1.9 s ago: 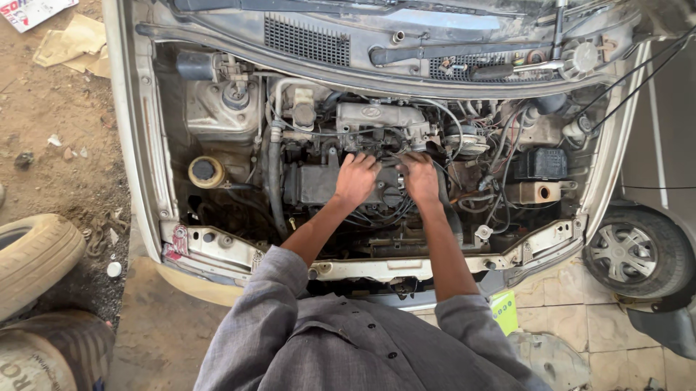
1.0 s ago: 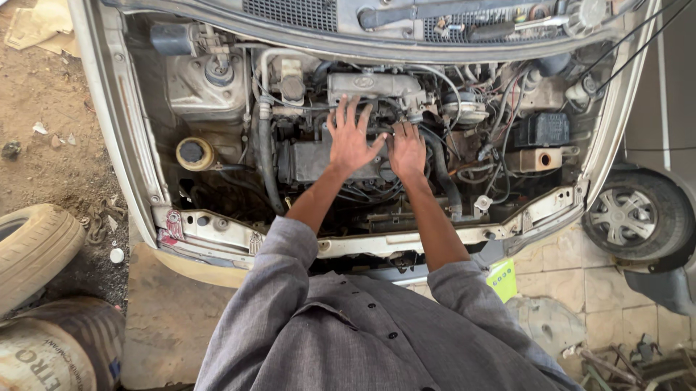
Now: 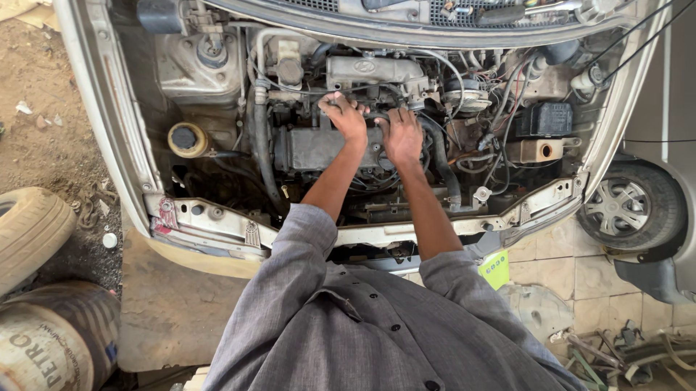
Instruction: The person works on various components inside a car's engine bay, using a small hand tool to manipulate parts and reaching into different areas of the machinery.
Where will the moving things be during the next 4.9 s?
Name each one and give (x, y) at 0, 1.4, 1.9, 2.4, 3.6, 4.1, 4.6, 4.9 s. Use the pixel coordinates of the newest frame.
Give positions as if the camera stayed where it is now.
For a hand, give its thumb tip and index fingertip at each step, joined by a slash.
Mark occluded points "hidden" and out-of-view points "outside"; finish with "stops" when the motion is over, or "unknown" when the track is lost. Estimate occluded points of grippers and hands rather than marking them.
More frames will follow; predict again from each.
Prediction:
metal T-handle socket wrench: (375, 114) (377, 123) (436, 113) (430, 111) (441, 102) (449, 108) (428, 106) (433, 118)
left hand: (339, 93)/(339, 95) (334, 191)/(331, 185) (310, 217)/(312, 211) (293, 218)/(294, 212) (285, 243)/(287, 237) (294, 248)/(294, 243) (358, 253)/(357, 247) (390, 214)/(387, 208)
right hand: (378, 120)/(389, 117) (390, 120)/(393, 115) (433, 119)/(443, 119) (428, 124)/(438, 120) (419, 116)/(427, 111) (455, 116)/(447, 99) (452, 123)/(427, 109) (439, 123)/(437, 113)

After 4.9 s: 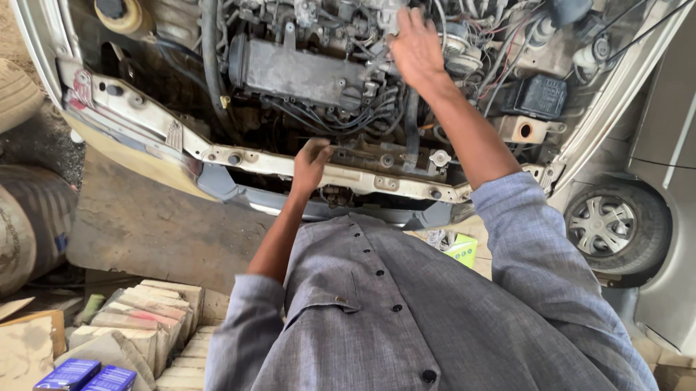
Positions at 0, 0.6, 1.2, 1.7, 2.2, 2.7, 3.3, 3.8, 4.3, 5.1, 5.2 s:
metal T-handle socket wrench: (387, 47) (378, 71) (382, 49) (387, 52) (370, 35) (367, 39) (372, 52) (380, 66) (373, 50) (375, 62) (375, 63)
left hand: (328, 150)/(328, 145) (384, 71)/(385, 59) (381, 66)/(384, 51) (384, 63)/(385, 50) (384, 62)/(381, 54) (383, 60)/(379, 54) (376, 72)/(379, 62) (380, 71)/(379, 64) (375, 68)/(376, 59) (378, 73)/(379, 65) (378, 72)/(378, 64)
right hand: (392, 53)/(393, 41) (396, 62)/(386, 45) (395, 57)/(385, 41) (411, 49)/(395, 35) (402, 49)/(380, 34) (393, 44)/(379, 27) (393, 63)/(368, 41) (398, 58)/(390, 50) (397, 62)/(380, 49) (384, 56)/(387, 28) (391, 58)/(384, 32)

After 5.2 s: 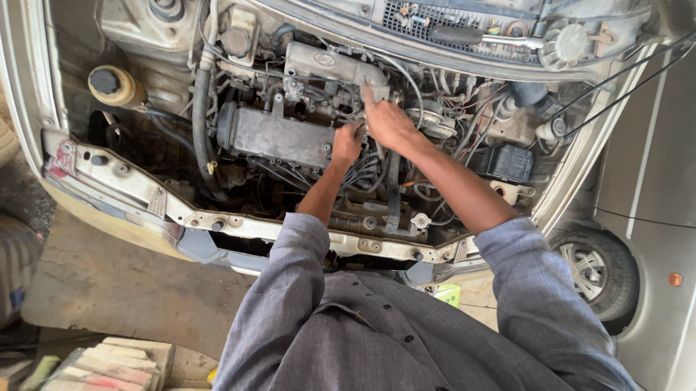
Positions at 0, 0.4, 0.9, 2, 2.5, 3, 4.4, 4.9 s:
metal T-handle socket wrench: (361, 122) (357, 119) (362, 123) (371, 115) (388, 106) (376, 105) (390, 109) (379, 111)
left hand: (364, 128)/(363, 121) (360, 129)/(362, 120) (365, 128)/(364, 120) (368, 109)/(360, 100) (383, 123)/(391, 107) (389, 120)/(371, 88) (376, 130)/(386, 99) (373, 115)/(367, 106)
right hand: (377, 120)/(370, 97) (371, 120)/(374, 106) (374, 126)/(369, 112) (385, 131)/(386, 130) (409, 118)/(396, 94) (395, 132)/(394, 127) (397, 131)/(398, 118) (390, 111)/(389, 95)

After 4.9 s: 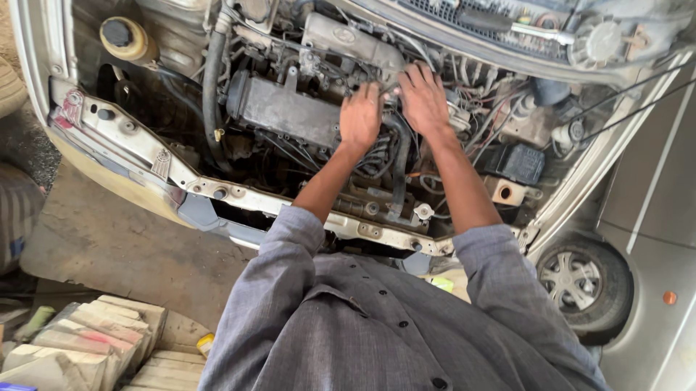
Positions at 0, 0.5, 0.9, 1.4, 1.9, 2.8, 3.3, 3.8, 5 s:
metal T-handle socket wrench: (389, 92) (386, 94) (386, 93) (386, 90) (385, 90) (381, 159) (374, 241) (375, 239) (373, 217)
left hand: (382, 96)/(378, 86) (374, 72)/(366, 61) (376, 62)/(366, 55) (375, 57)/(363, 53) (376, 59)/(364, 61) (401, 184)/(401, 173) (377, 254)/(376, 238) (374, 254)/(371, 245) (296, 68)/(299, 64)
right hand: (400, 93)/(400, 77) (395, 95)/(402, 82) (393, 105)/(404, 85) (396, 112)/(402, 82) (398, 116)/(401, 85) (403, 180)/(410, 156) (382, 250)/(379, 232) (379, 254)/(377, 243) (382, 243)/(381, 229)

